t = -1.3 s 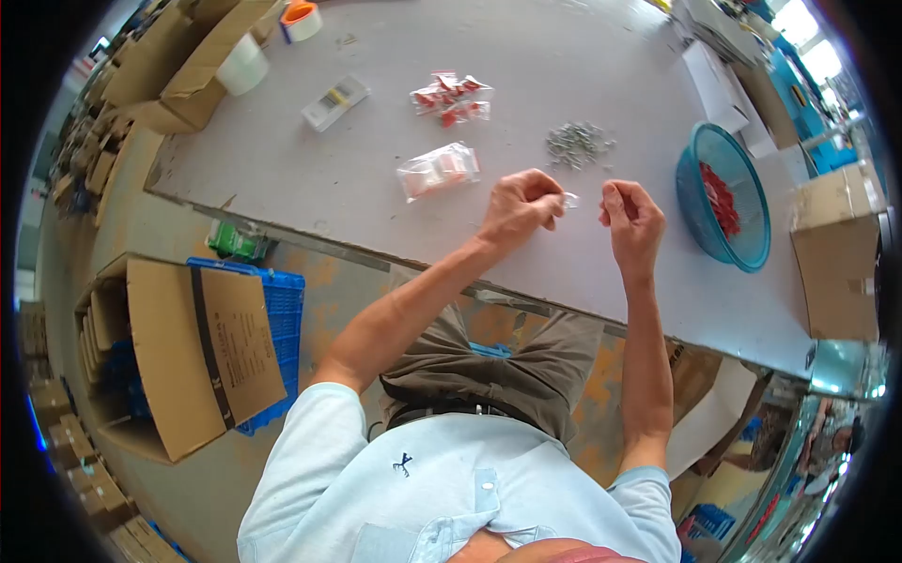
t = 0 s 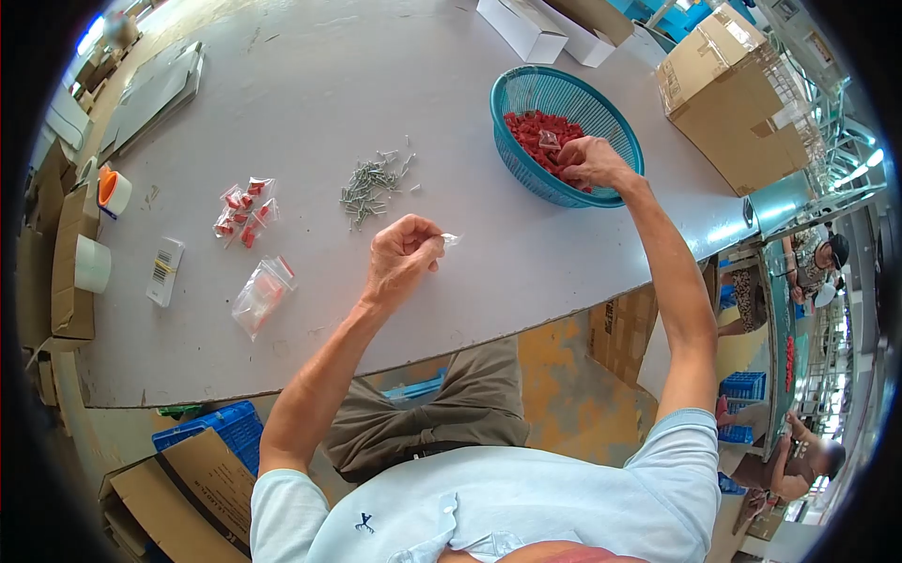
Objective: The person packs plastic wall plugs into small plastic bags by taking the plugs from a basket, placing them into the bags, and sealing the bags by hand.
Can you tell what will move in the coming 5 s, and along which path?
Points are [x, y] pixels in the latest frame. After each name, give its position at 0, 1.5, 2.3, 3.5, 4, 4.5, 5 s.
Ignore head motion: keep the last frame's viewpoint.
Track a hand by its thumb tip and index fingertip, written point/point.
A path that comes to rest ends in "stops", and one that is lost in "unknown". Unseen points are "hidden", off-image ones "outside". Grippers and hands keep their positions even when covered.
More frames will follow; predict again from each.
small clear zip bag: [450, 241] [448, 240] [447, 238] [430, 227] [423, 228] [442, 243] [451, 244]
small bag filled with red plugs: [550, 142] [443, 155] hidden hidden hidden hidden hidden
red wall plug: hidden hidden hidden [548, 131] [423, 224] [444, 239] [451, 243]
left hand: [438, 241]/[441, 236] [432, 242]/[438, 239] [432, 239]/[439, 235] [411, 231]/[416, 228] [418, 227]/[422, 227] [435, 238]/[438, 235] [442, 241]/[445, 239]
right hand: [566, 175]/[562, 165] [465, 134]/[462, 141] [575, 141]/[578, 126] [560, 123]/[557, 117] [425, 227]/[428, 220] [445, 235]/[447, 229] [574, 152]/[570, 141]

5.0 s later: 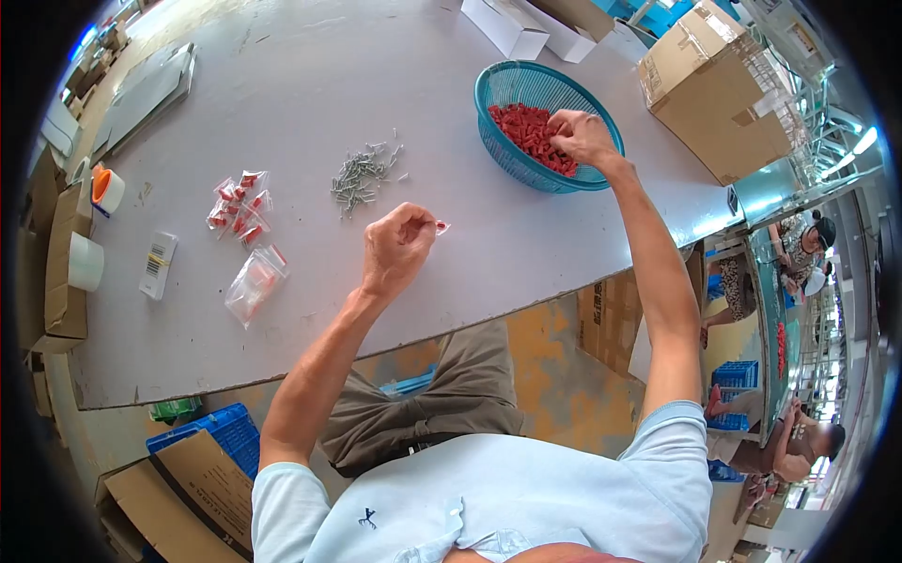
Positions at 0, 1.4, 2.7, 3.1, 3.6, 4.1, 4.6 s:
small clear zip bag: [440, 227] [441, 228] [443, 244] [455, 244] [454, 254] [453, 259] [448, 262]
red wall plug: [551, 138] [442, 226] hidden hidden hidden hidden hidden
left hand: [431, 223]/[433, 222] [430, 227]/[432, 221] [439, 237]/[438, 235] [436, 237]/[434, 235] [438, 235]/[436, 234] [438, 239]/[438, 236] [438, 250]/[437, 246]
right hand: [556, 140]/[552, 130] [439, 227]/[440, 227] [453, 233]/[446, 233] [465, 234]/[466, 231] [468, 243]/[468, 244] [464, 250]/[463, 249] [453, 244]/[449, 248]

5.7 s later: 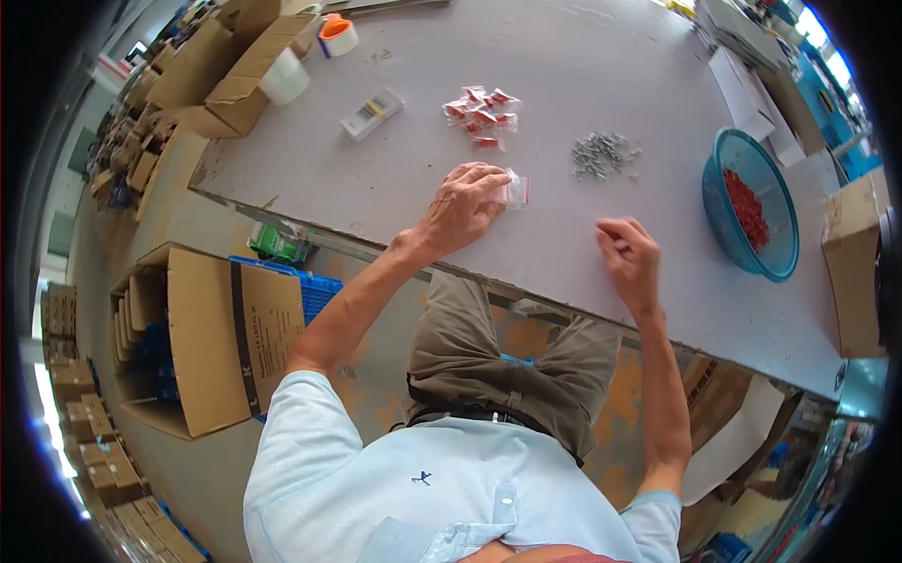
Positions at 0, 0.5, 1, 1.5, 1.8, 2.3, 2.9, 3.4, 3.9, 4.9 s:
small clear zip bag: hidden hidden [535, 202] [540, 204] [543, 205] [595, 218] [624, 253] [626, 261] [622, 251] [628, 247]
clear pack of empty zip bags: [496, 191] [516, 203] [510, 203] [506, 203] [505, 202] [505, 190] stops
left hand: [502, 205]/[508, 176] [521, 213]/[529, 201] [520, 213]/[519, 206] [523, 220]/[526, 205] [528, 234]/[538, 214] [540, 216]/[543, 192] [618, 248]/[618, 246] [617, 263]/[619, 258] [616, 259]/[611, 259] [619, 263]/[620, 260]
right hand: [602, 233]/[602, 222] [551, 202]/[553, 195] [544, 197]/[550, 196] [552, 197]/[559, 195] [547, 196]/[553, 186] [608, 220]/[607, 213] [629, 250]/[628, 242] [634, 259]/[632, 257] [648, 247]/[649, 243] [629, 264]/[625, 265]

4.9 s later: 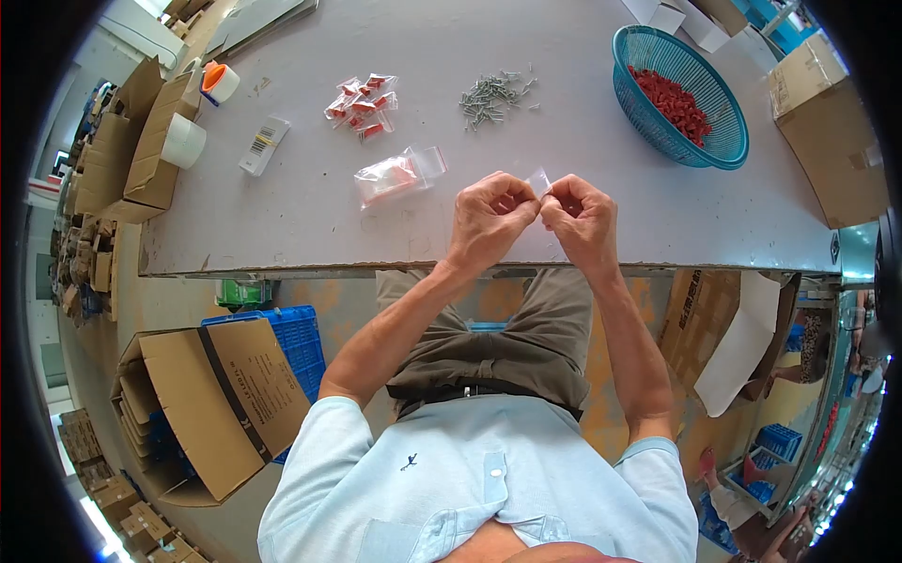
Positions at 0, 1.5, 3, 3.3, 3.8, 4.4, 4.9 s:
small clear zip bag: [538, 183] [514, 162] [545, 148] [545, 153] [546, 152] [551, 151] [567, 149]
few small metal screws: hidden [482, 117] [547, 143] [547, 148] [547, 149] [551, 149] [565, 149]
left hand: [534, 203]/[534, 200] [497, 168]/[499, 164] [538, 149]/[537, 148] [538, 149]/[538, 150] [541, 146]/[540, 147] [551, 149]/[550, 148] [550, 146]/[552, 146]
right hand: [545, 200]/[541, 203] [486, 118]/[489, 109] [549, 143]/[553, 136] [551, 149]/[556, 142] [553, 152]/[551, 144] [556, 153]/[558, 145] [688, 91]/[684, 77]

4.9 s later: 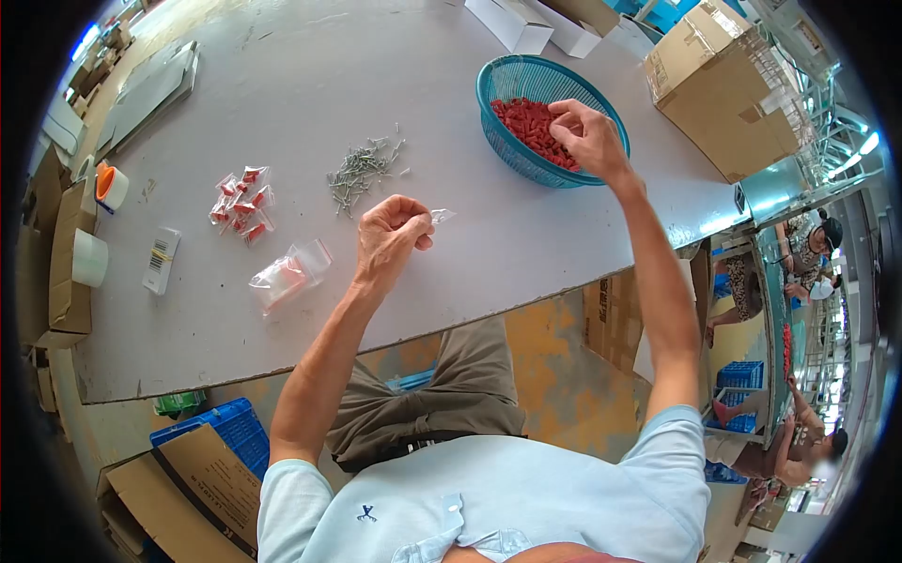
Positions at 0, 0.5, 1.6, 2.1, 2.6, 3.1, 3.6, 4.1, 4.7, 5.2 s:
pair of red wall plugs: hidden [530, 134] [433, 218] [428, 219] [433, 217] [438, 217] [438, 218] [439, 221] stops
right hand: [557, 121]/[553, 107] [538, 140]/[528, 133] [435, 220]/[431, 210] [432, 221]/[429, 215] [439, 209]/[441, 206] [440, 205]/[447, 205] [441, 206]/[452, 203] [441, 207]/[448, 205] [435, 219]/[433, 212] [440, 220]/[439, 216]

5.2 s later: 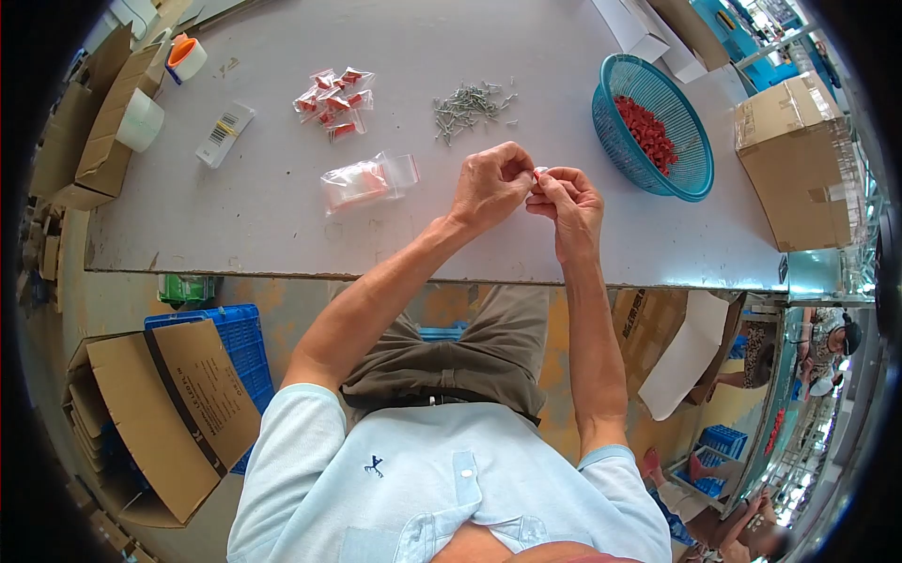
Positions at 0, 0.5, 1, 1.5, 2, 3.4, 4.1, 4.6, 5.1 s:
small clear zip bag: [538, 176] [540, 180] [544, 184] [546, 191] [537, 196] [550, 196] [546, 204] [549, 205] [550, 210]
pair of red wall plugs: [537, 177] [541, 175] [540, 183] [539, 190] [537, 197] [547, 199] [541, 209] stops
left hand: [525, 171]/[529, 169] [531, 176]/[533, 174] [531, 179]/[535, 177] [537, 186]/[539, 182] [532, 179]/[531, 178] [542, 185]/[539, 167] [542, 198]/[541, 192] [540, 193]/[540, 187] [545, 199]/[546, 197]
right hand: [545, 175]/[543, 172] [551, 173]/[552, 171] [551, 174]/[551, 167] [543, 185]/[546, 188] [548, 193]/[548, 188] [565, 195]/[565, 196] [557, 199]/[556, 197] stops

